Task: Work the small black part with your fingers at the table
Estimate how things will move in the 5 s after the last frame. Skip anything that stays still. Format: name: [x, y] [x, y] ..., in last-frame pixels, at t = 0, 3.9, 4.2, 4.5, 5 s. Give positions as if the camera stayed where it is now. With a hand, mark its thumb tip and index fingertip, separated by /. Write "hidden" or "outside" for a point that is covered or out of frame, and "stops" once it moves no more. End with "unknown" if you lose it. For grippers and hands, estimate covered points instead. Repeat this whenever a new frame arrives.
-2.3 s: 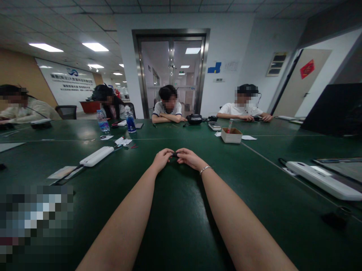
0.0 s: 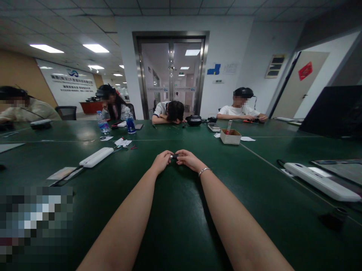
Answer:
small black plastic part: [174, 157] hidden hidden [50, 241] [50, 241]
small black plastic part: [334, 218] [180, 155] [180, 153] [180, 152] [176, 156]

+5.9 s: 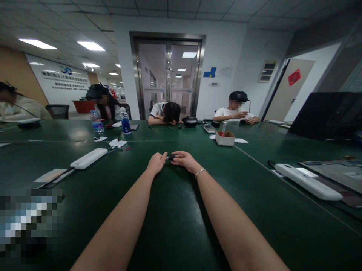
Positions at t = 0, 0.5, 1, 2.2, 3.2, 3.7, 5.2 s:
left hand: [167, 152]/[165, 163] [168, 153]/[167, 161] [168, 158]/[168, 156] stops

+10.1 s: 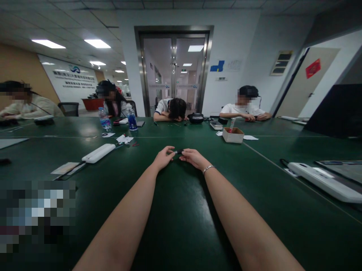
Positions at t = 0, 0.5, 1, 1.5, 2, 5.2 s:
small black plastic part: [54, 234] [54, 234] [54, 234] [54, 234] [54, 234] [153, 165]
left hand: [174, 153]/[174, 149] [175, 154]/[175, 148] [175, 153]/[175, 149] [174, 152]/[174, 150] [175, 154]/[177, 150] [152, 165]/[155, 164]
right hand: [180, 153]/[181, 153] [180, 154]/[180, 153] [180, 154]/[180, 153] [179, 156]/[183, 149] [176, 161]/[179, 160] unknown

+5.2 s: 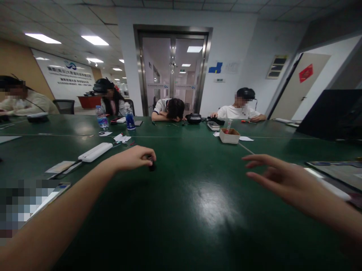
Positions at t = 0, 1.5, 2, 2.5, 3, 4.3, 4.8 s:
small black plastic part: [152, 164] [175, 153] stops
left hand: [151, 164]/[153, 163] [174, 152]/[172, 152] [173, 150]/[171, 153] [173, 150]/[170, 154] [173, 149]/[170, 154] [173, 153]/[172, 152] [174, 152]/[171, 155]

